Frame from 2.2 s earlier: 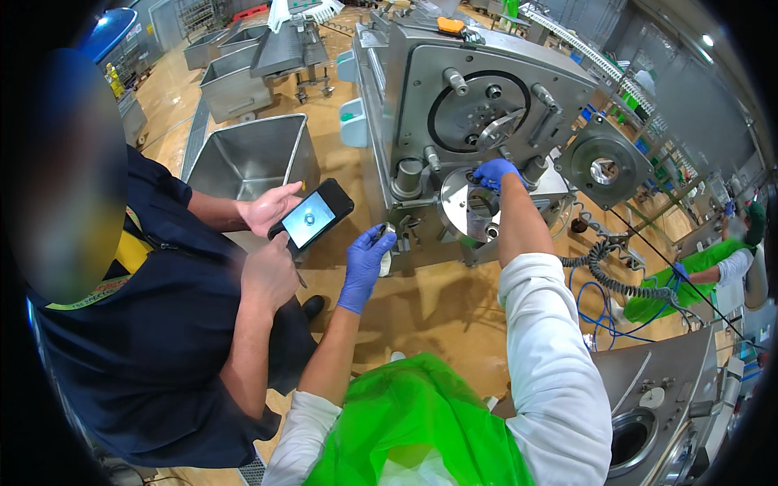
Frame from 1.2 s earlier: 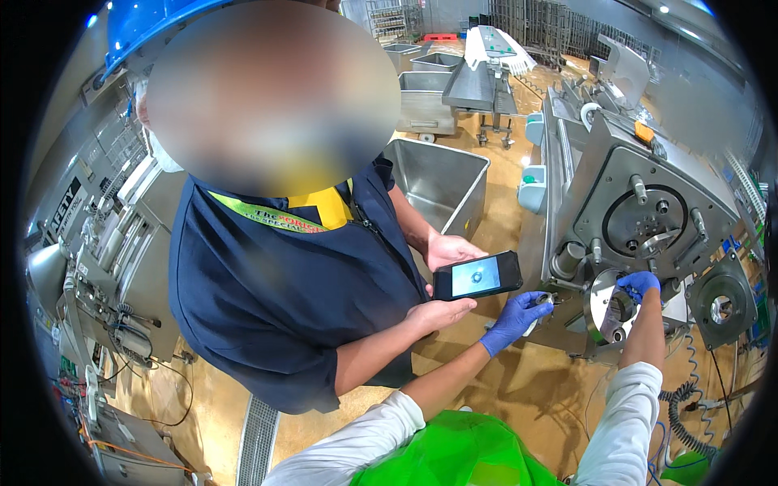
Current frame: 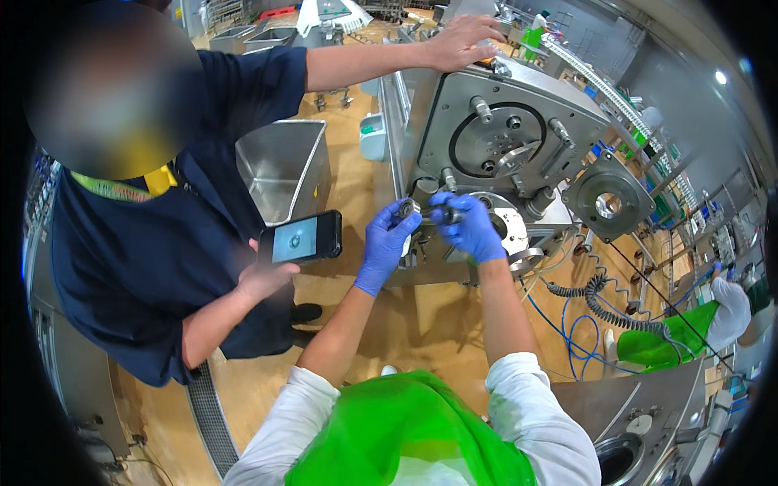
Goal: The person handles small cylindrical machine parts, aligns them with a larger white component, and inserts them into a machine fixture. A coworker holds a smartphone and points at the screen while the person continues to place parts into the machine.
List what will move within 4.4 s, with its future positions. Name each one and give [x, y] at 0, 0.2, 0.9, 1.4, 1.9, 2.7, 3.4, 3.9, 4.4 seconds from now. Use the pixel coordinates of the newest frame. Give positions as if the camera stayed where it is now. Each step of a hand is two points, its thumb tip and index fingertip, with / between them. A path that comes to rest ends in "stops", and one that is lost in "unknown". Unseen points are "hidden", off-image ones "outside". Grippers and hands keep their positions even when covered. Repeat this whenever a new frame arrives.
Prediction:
shiny steel ring nut: [405, 210] [425, 204] [446, 186] [466, 193] [464, 171] [424, 203] [415, 229] [421, 229] [414, 229]
white plastic sleeve: [406, 244] hidden hidden hidden hidden hidden [406, 258] stops
small dark metal insert: [447, 215] [453, 199] [468, 200] [479, 211] [479, 188] [433, 218] hidden hidden hidden
left hand: [417, 218]/[411, 203] [435, 209]/[426, 191] [449, 199]/[448, 171] [466, 211]/[464, 176] [450, 209]/[448, 175] [421, 209]/[421, 209] [411, 233]/[417, 235] [418, 231]/[424, 233] [407, 235]/[414, 234]
right hand: [451, 202]/[438, 200] [459, 187]/[446, 179] [451, 205]/[451, 171] [451, 211]/[468, 168] [456, 186]/[463, 146] [423, 218]/[433, 195] [490, 206]/[482, 193] [501, 209]/[487, 195] [484, 209]/[483, 205]

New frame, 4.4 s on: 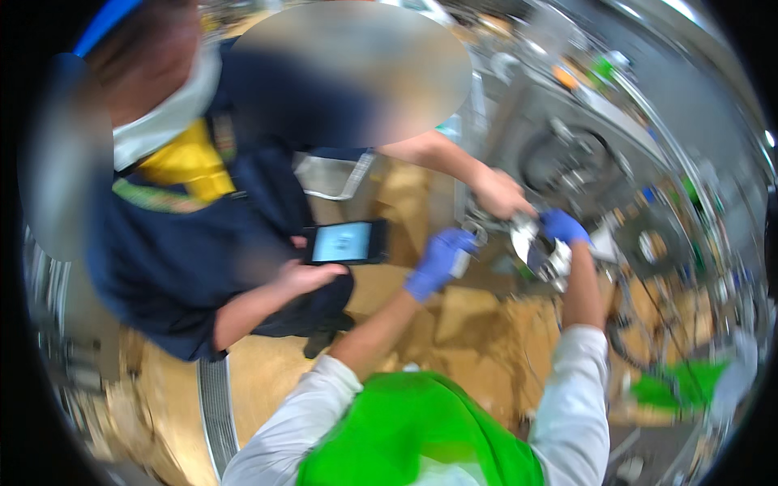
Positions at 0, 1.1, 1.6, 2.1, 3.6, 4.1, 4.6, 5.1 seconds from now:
shiny steel ring nut: [474, 234] [479, 228] [479, 229] [483, 231] [459, 224] [462, 224] [481, 234] [475, 235]
small dark metal insert: hidden hidden [516, 249] [504, 241] [484, 235] [475, 238] [492, 239] [486, 254]
left hand: [466, 239]/[473, 239] [474, 229]/[478, 230] [480, 231]/[483, 229] [490, 244]/[483, 242] [462, 233]/[452, 221] [467, 236]/[458, 218] [482, 243]/[477, 226] [474, 240]/[478, 233]
right hand: [542, 228]/[541, 224] [555, 232]/[547, 222] [513, 235]/[506, 232] [492, 232]/[492, 226] [496, 229]/[483, 214] [478, 223]/[478, 221] [499, 224]/[491, 218] [480, 247]/[479, 242]

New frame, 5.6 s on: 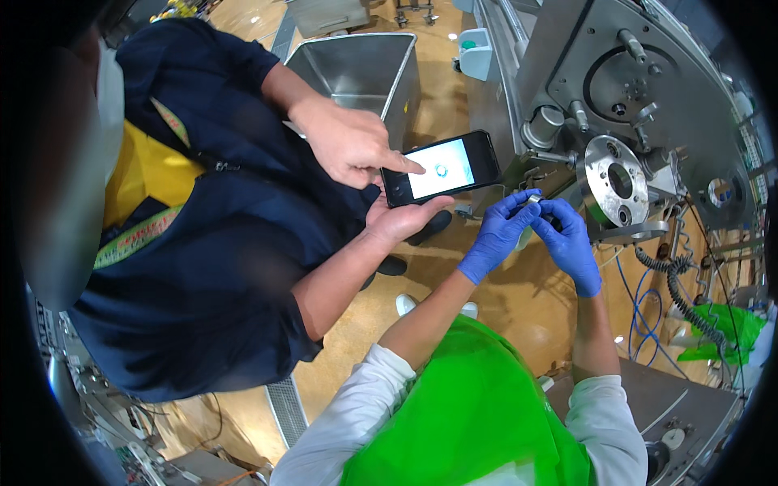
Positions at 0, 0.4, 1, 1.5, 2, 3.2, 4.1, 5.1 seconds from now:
round steel flange plate with holes: [616, 181] [616, 181] [616, 181] [616, 181] [616, 181] [616, 181] [619, 179] [638, 173]
shiny steel ring nut: [534, 200] [524, 208] [519, 206] [521, 199] [529, 197] hidden [527, 217] [575, 204]
white plastic sleeve: [525, 237] [511, 245] [506, 245] [510, 240] [516, 237] [506, 261] [505, 243] [563, 229]
small dark metal insert: [550, 220] [537, 231] [533, 230] [536, 223] [541, 220] hidden [514, 209] hidden
left hand: [533, 207]/[537, 193] [523, 216]/[529, 208] [518, 210]/[524, 211] [520, 204]/[526, 204] [529, 205]/[532, 197] [517, 228]/[536, 233] [512, 211]/[524, 214] [570, 199]/[574, 199]
right hand: [534, 220]/[535, 208] [523, 229]/[524, 215] [519, 227]/[521, 212] [522, 221]/[524, 207] [528, 219]/[531, 206] [522, 246]/[520, 195] [589, 191]/[599, 146] [665, 176]/[637, 139]

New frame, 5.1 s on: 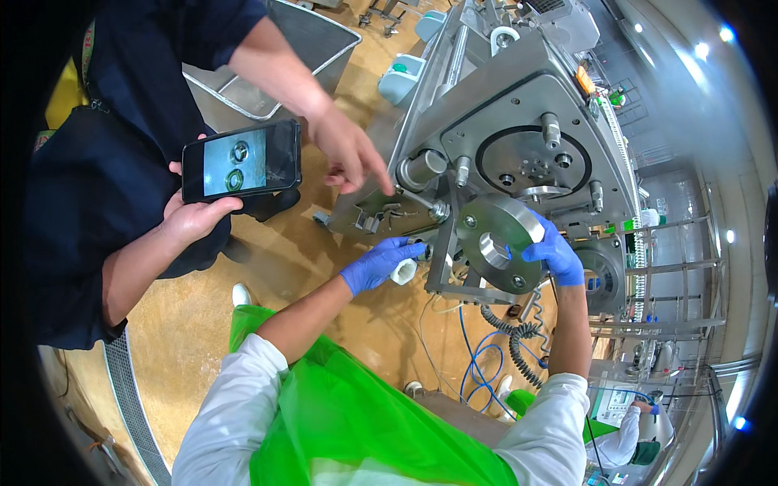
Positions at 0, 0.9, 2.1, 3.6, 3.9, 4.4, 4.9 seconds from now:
round steel flange plate with holes: [500, 244] [508, 247] [507, 247] [499, 244] [483, 230] [460, 217] [447, 212]
shiny steel ring nut: [424, 252] [470, 236] [470, 241] [462, 234] hidden hidden hidden
white plastic sleeve: [404, 271] [456, 269] [454, 275] [463, 269] [467, 253] [448, 242] [434, 241]
left hand: [420, 246]/[425, 247] [477, 251]/[477, 246] [477, 255]/[477, 251] [474, 235]/[483, 245] [468, 221]/[487, 232] [454, 215]/[470, 217] [428, 224]/[445, 228]
right hand: [528, 255]/[513, 213] [535, 254]/[514, 227] [538, 260]/[520, 225] [517, 276]/[507, 229] [491, 268]/[487, 218] [456, 245]/[470, 199] [431, 261]/[431, 207]

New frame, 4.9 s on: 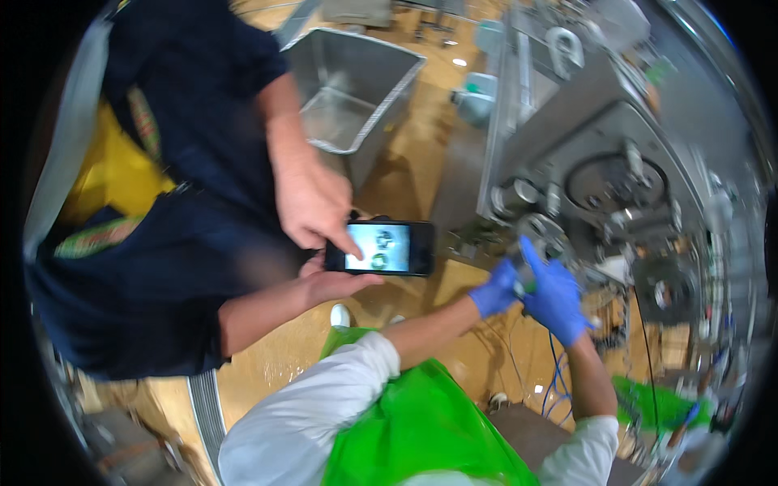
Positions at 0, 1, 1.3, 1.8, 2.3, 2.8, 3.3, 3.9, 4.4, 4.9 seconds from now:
round steel flange plate with holes: [541, 244] [556, 252] [559, 257] [566, 269] [560, 264] [557, 266] [560, 256] [563, 261] [557, 260] [564, 261]
shiny steel ring nut: hidden hidden [508, 244] [516, 257] [460, 257] [406, 263] [397, 267] [401, 268] [407, 269] [409, 274]
white plastic sleeve: [528, 266] [501, 265] [491, 270] [474, 278] [456, 285] [405, 291] [390, 294] [394, 296] [399, 296] [401, 300]
small dark metal insert: hidden hidden hidden hidden [475, 255] hidden hidden hidden hidden [417, 276]
left hand: [522, 251]/[537, 253] [517, 242]/[514, 244] [529, 248]/[522, 250] [533, 266]/[523, 264] [475, 264]/[468, 261] [422, 269]/[419, 273] [409, 275]/[404, 274] [410, 279]/[405, 279] [420, 279]/[415, 277] [417, 283]/[416, 280]
right hand: [527, 289]/[526, 240] [525, 292]/[525, 247] [540, 300]/[543, 240] [560, 267]/[558, 232] [556, 261]/[552, 237] [570, 252]/[565, 241] [563, 243]/[558, 239] [557, 246]/[554, 230] [559, 244]/[557, 226] [517, 283]/[548, 259]

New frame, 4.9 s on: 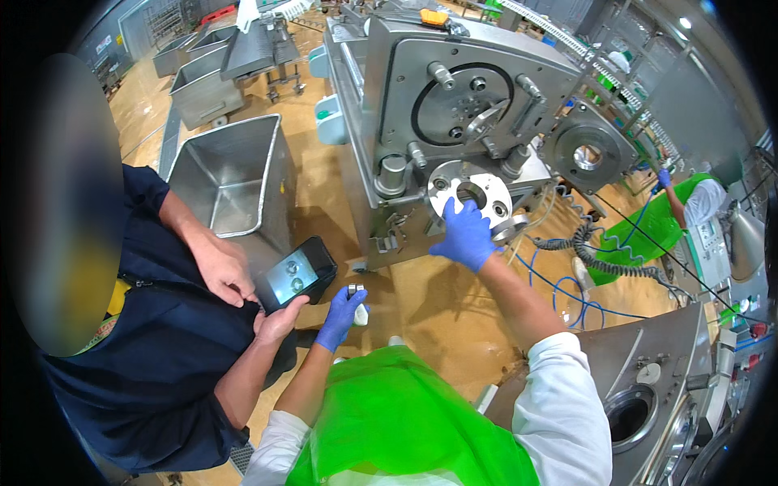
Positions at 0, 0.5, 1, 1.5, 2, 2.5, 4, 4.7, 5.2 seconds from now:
round steel flange plate with holes: [469, 198] [477, 197] [477, 198] [474, 201] [470, 195] [472, 200] [497, 190] [499, 192] [504, 196]
shiny steel ring nut: [354, 290] [401, 291] [424, 180] [439, 161] [468, 101] [404, 203] [434, 199] [440, 193] [447, 182]
white plastic sleeve: [361, 315] [406, 314] [432, 215] [428, 191] [419, 213] [411, 233] hidden hidden hidden
small dark metal insert: [361, 288] [408, 290] hidden hidden hidden hidden hidden hidden hidden
left hand: [364, 293]/[364, 293] [407, 294]/[408, 293] [437, 183]/[440, 186] [447, 162]/[438, 170] [475, 116]/[459, 105] [420, 202]/[416, 207] [459, 195]/[448, 199] [464, 192]/[454, 192] [465, 202]/[454, 183]
right hand: [441, 241]/[454, 206] [460, 228]/[462, 190] [462, 233]/[459, 194] [469, 232]/[458, 196] [467, 229]/[455, 192] [477, 230]/[458, 195] [512, 175]/[491, 172] [506, 175]/[488, 167] [566, 141]/[584, 128]

